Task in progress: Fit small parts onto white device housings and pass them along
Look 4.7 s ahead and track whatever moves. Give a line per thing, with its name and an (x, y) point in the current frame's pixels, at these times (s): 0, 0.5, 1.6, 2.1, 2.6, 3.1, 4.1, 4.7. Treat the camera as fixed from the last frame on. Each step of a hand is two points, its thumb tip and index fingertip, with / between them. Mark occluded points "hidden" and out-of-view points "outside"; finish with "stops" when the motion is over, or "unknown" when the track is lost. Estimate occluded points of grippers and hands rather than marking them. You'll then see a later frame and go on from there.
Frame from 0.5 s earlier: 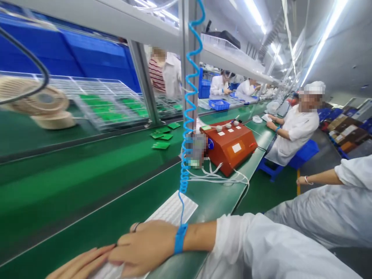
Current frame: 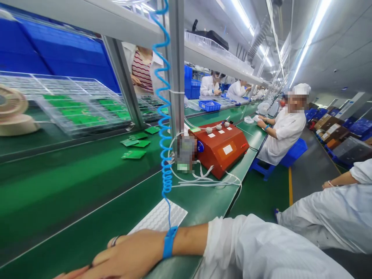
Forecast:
white device housing: (204, 121) (204, 121) (162, 138) (84, 222) (67, 253) (70, 252) (57, 266) (71, 261)
right hand: (98, 278)/outside (108, 277)/outside (138, 142)/(160, 126) (104, 236)/(55, 203) (101, 262)/(98, 268) (114, 274)/outside outside outside

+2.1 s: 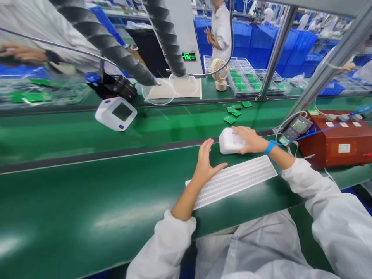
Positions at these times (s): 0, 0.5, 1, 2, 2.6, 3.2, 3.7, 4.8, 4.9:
white device housing: (232, 141) (227, 153) (227, 154) (218, 152) (215, 152) (216, 152) (223, 152) (227, 151) (228, 152)
right hand: (238, 153)/(232, 127) (239, 164)/(236, 165) (239, 173)/(236, 174) (223, 154)/(224, 156) (224, 155)/(225, 156) (223, 154)/(225, 148) (227, 152)/(223, 149) (236, 174)/(233, 175) (236, 173)/(234, 175)

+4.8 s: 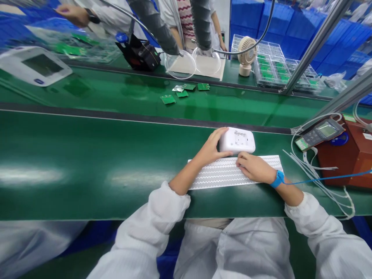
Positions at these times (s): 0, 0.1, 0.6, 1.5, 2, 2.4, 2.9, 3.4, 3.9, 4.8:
left hand: (233, 154)/(229, 129) (233, 155)/(229, 129) (232, 154)/(228, 130) (232, 154)/(228, 129) (232, 154)/(228, 129) (232, 154)/(228, 130) (228, 151)/(226, 130) stops
right hand: (240, 167)/(236, 168) (240, 167)/(237, 168) (254, 149)/(254, 151) (253, 146)/(253, 148) (253, 148)/(255, 148) (253, 147)/(253, 139) (254, 149)/(249, 145) (249, 149)/(245, 152) (247, 149)/(246, 152) (248, 148)/(250, 152)

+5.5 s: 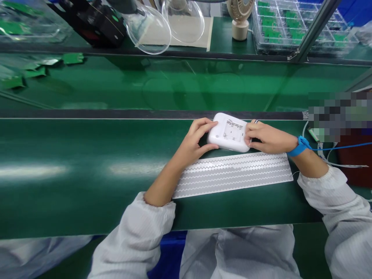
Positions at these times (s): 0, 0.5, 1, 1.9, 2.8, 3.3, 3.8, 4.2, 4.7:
right hand: (247, 144)/(250, 149) (249, 143)/(249, 146) (246, 143)/(247, 144) (243, 169)/(245, 169) (245, 162)/(245, 164) (247, 159)/(247, 161) (261, 133)/(261, 134) (256, 154)/(254, 156) (257, 138)/(258, 139)

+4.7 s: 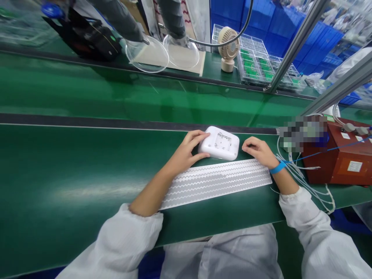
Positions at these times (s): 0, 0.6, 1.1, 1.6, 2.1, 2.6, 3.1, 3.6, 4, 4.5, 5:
white device housing: (220, 143) (219, 143) (218, 143) (220, 143) (220, 144) (219, 142) (219, 143) (218, 142) (224, 150) (221, 151) (219, 151)
left hand: (210, 153)/(210, 135) (209, 154)/(210, 135) (209, 153)/(210, 135) (210, 153)/(211, 135) (211, 152)/(212, 134) (213, 153)/(213, 133) (213, 151)/(214, 131) (213, 151)/(214, 131) (219, 164)/(218, 135) (223, 169)/(219, 136) (222, 169)/(218, 138)
right hand: (242, 147)/(243, 149) (236, 138)/(239, 139) (236, 138)/(240, 139) (237, 139)/(241, 136) (239, 137)/(242, 135) (227, 173)/(229, 175) (231, 172)/(232, 173) (232, 172)/(230, 173) (235, 144)/(236, 143) (225, 141)/(226, 142) (223, 141)/(224, 142)

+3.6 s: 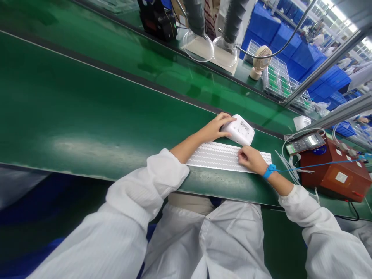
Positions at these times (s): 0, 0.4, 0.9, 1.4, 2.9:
white device housing: (238, 130) (242, 137) (240, 132) (238, 130) (250, 139)
left hand: (232, 135)/(237, 121) (235, 146)/(239, 125) (237, 151)/(239, 126) stops
right hand: (241, 157)/(239, 158) (252, 134)/(252, 134) (243, 130)/(245, 131) (243, 130)/(244, 130) (252, 130)/(250, 117)

